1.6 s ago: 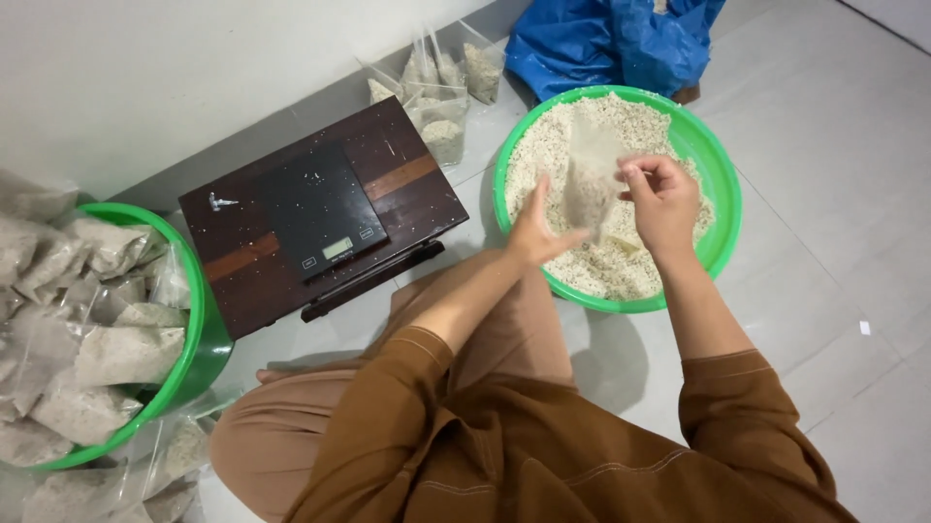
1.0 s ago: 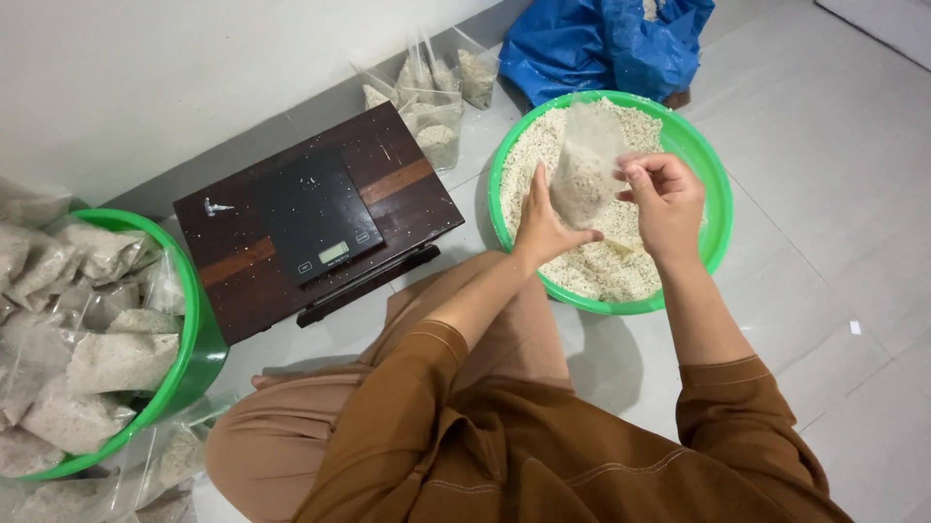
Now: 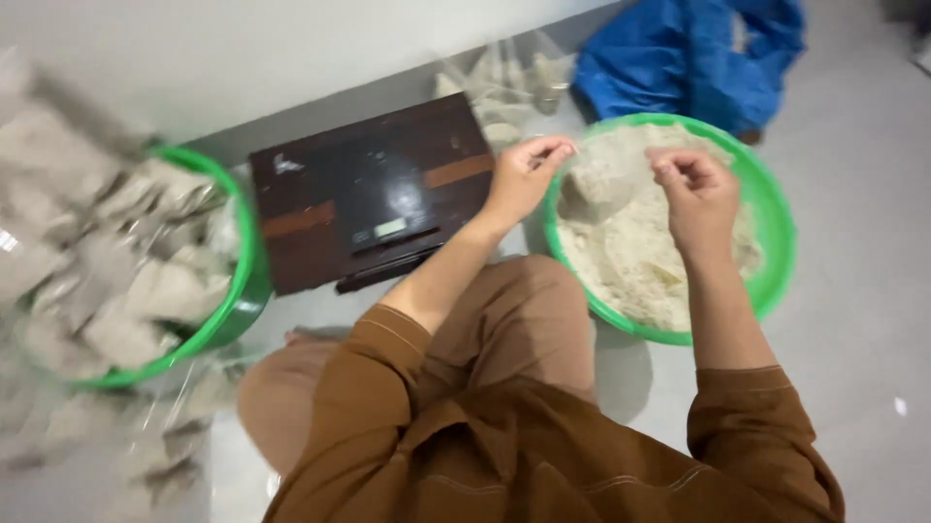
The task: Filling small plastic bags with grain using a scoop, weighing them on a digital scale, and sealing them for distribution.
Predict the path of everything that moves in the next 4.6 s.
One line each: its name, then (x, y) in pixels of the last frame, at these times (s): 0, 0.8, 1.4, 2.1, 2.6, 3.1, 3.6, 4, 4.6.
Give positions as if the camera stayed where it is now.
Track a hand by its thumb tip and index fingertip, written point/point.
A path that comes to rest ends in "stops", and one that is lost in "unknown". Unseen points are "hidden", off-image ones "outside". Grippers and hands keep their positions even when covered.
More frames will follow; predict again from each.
clear zip bag of grain: (601, 177) (373, 174) (377, 173) (377, 173) (377, 173) (384, 156) (528, 170) (606, 219) (620, 220)
pale plastic scoop: (665, 275) (665, 275) (665, 275) (665, 275) (665, 275) (662, 275) (659, 276) (658, 277) (646, 270)
left hand: (569, 150)/(572, 142) (331, 186)/(333, 165) (271, 313)/(263, 293) (257, 327)/(249, 311) (285, 293)/(276, 275) (414, 189)/(328, 144) (550, 194)/(503, 151) (625, 248)/(587, 189) (627, 247)/(601, 189)
right hand: (657, 161)/(659, 158) (421, 147)/(413, 133) (505, 223)/(500, 202) (514, 218)/(505, 202) (491, 197)/(481, 183) (421, 130)/(417, 129) (602, 177)/(599, 162) (680, 282)/(682, 283) (672, 281)/(671, 280)

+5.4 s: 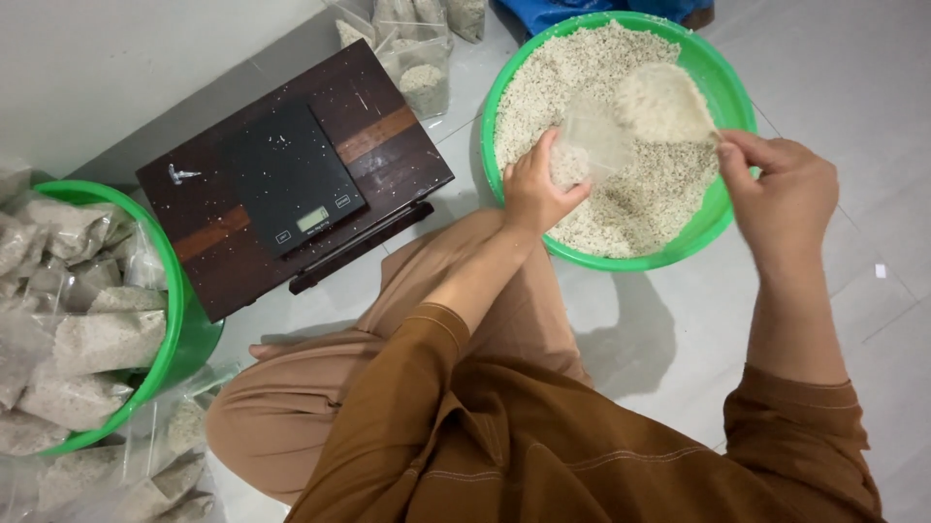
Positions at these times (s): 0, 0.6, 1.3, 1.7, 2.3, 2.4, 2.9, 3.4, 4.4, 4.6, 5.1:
clear zip bag of grain: (586, 147) (585, 144) (581, 147) (581, 145) (591, 145) (592, 142) (587, 149) (578, 145) (262, 154) stops
pale plastic scoop: (668, 108) (677, 111) (622, 176) (644, 159) (651, 117) (640, 122) (630, 194) (600, 225) stops
left hand: (583, 181)/(555, 127) (583, 176)/(550, 124) (589, 178)/(549, 126) (587, 178)/(550, 124) (586, 181)/(557, 128) (586, 179)/(555, 126) (592, 181)/(554, 126) (593, 178)/(552, 120) (206, 195)/(203, 177) (212, 201)/(206, 172) (184, 369)/(166, 351)
right hand: (731, 148)/(732, 130) (727, 144)/(726, 137) (656, 197)/(656, 193) (680, 190)/(685, 183) (727, 144)/(715, 140) (705, 160)/(697, 141) (675, 200)/(673, 202) (592, 171)/(609, 151) (283, 129)/(278, 120) (299, 160)/(255, 138) (431, 195)/(415, 175)

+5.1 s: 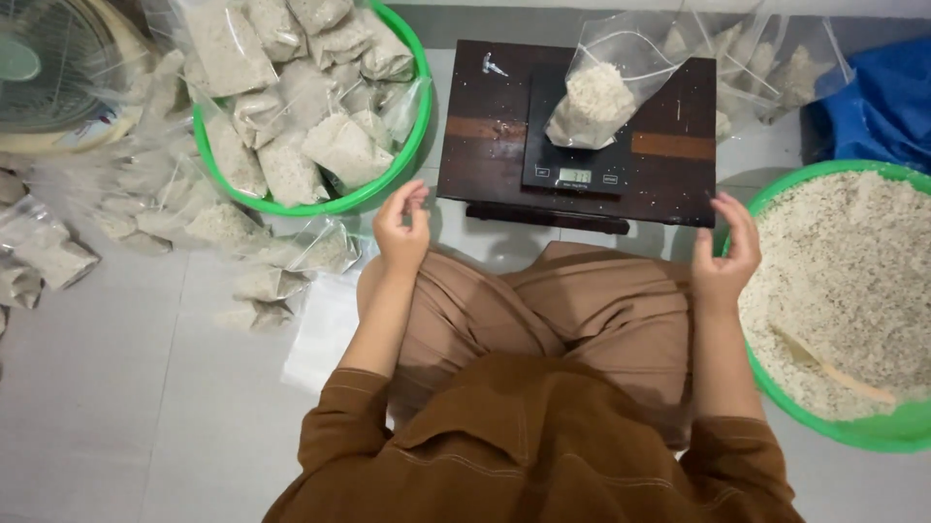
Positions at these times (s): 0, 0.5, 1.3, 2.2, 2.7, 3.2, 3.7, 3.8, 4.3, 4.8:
clear zip bag of grain: (599, 97) (599, 97) (605, 98) (566, 276) (563, 307) (475, 286) (319, 214) (323, 209) (356, 218) (367, 214)
left hand: (415, 204)/(423, 182) (425, 195)/(432, 174) (604, 80)/(606, 40) (559, 265)/(553, 258) (562, 291)/(560, 284) (456, 280)/(455, 280) (282, 221)/(280, 213) (292, 219)/(289, 221) (331, 235)/(325, 227) (304, 330)/(271, 313)
right hand: (702, 228)/(712, 203) (705, 214)/(711, 198) (655, 81)/(658, 65) (584, 259)/(587, 262) (576, 290)/(581, 292) (522, 264)/(514, 263) (355, 169)/(350, 160) (354, 165)/(352, 165) (372, 180)/(376, 175) (293, 275)/(284, 270)

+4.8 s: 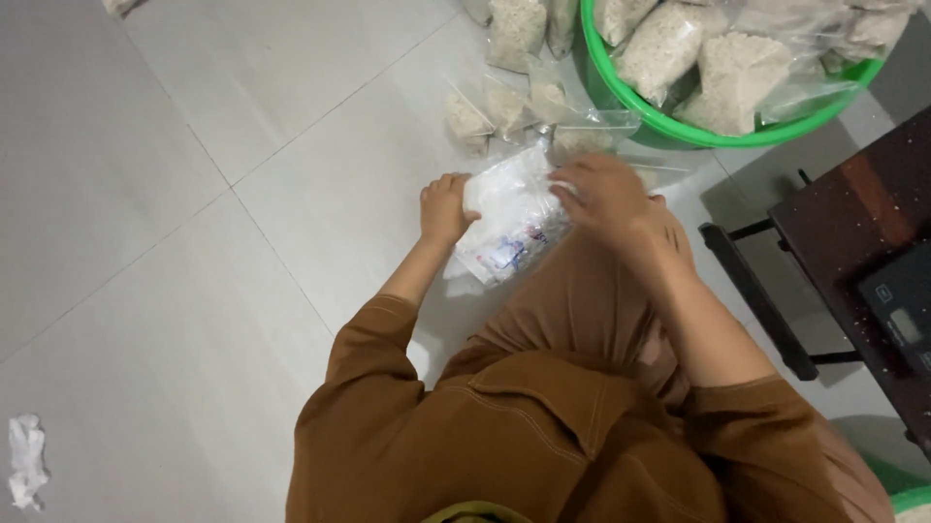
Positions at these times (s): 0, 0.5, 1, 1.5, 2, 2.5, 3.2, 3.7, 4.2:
clear zip bag: (508, 189) (511, 192) (695, 183) (894, 307) (922, 352) (921, 352) outside outside outside
left hand: (477, 218)/(466, 178) (475, 199)/(469, 191) (726, 256)/(765, 165) (854, 360)/outside (920, 441)/outside outside outside outside outside
right hand: (556, 191)/(552, 179) (559, 185)/(563, 147) (757, 237)/(758, 222) outside (906, 395)/outside (930, 391)/outside outside outside outside

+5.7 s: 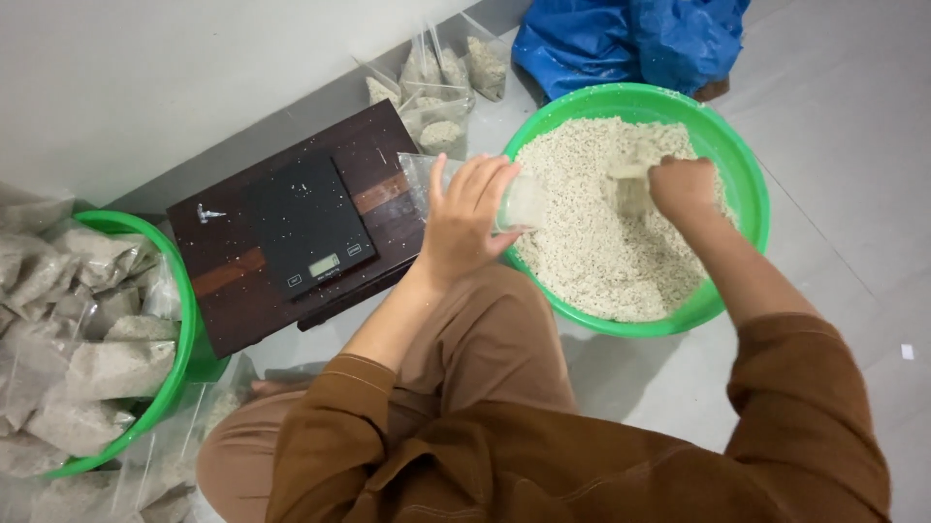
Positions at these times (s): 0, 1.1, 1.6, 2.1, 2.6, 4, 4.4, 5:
pale plastic scoop: (628, 174) (577, 181) (552, 223) (578, 257) (621, 264) (577, 276) (542, 227) (553, 156)
clear zip bag: (473, 192) (472, 188) (471, 190) (481, 189) (485, 194) (501, 194) (495, 185) (491, 186)
right hand: (665, 176)/(661, 181) (624, 165)/(609, 170) (599, 210)/(587, 216) (623, 244)/(599, 239) (672, 259)/(659, 249) (627, 273)/(611, 265) (572, 220)/(575, 228) (599, 153)/(603, 164)

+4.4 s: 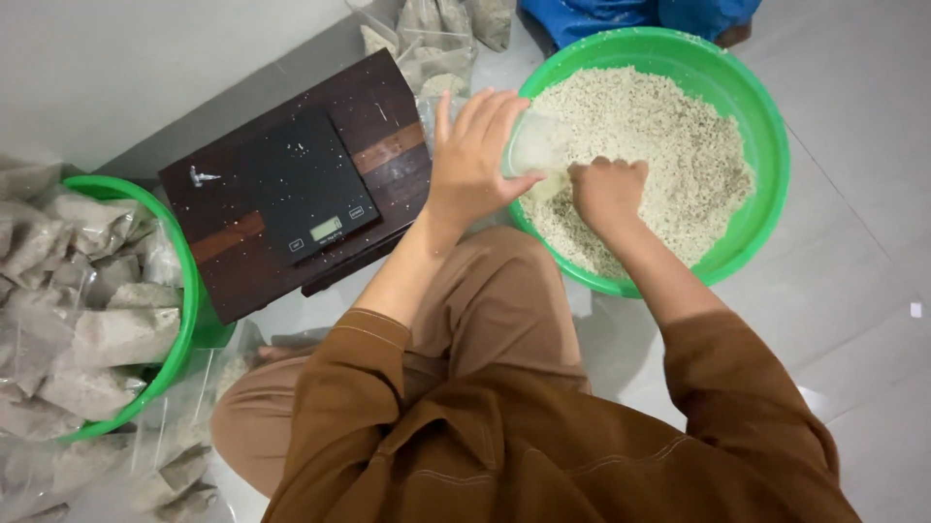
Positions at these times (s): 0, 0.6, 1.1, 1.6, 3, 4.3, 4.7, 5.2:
pale plastic scoop: (550, 185) (561, 108) (617, 154) (600, 178) (634, 156) (639, 205) (680, 152) (642, 148)
clear zip bag: (502, 138) (497, 140) (548, 154) (571, 155) (604, 168) (593, 172) (598, 171) (604, 168)
left hand: (546, 174)/(524, 100) (544, 177)/(521, 103) (569, 191)/(563, 117) (578, 193)/(563, 117) (627, 197)/(582, 138) (618, 209)/(567, 144) stops
right hand: (580, 178)/(583, 186) (610, 104)/(613, 117) (659, 169)/(659, 175) (626, 186)/(625, 186) (701, 169)/(692, 153) (668, 224)/(665, 217) (730, 190)/(724, 182) (693, 181)/(694, 184)

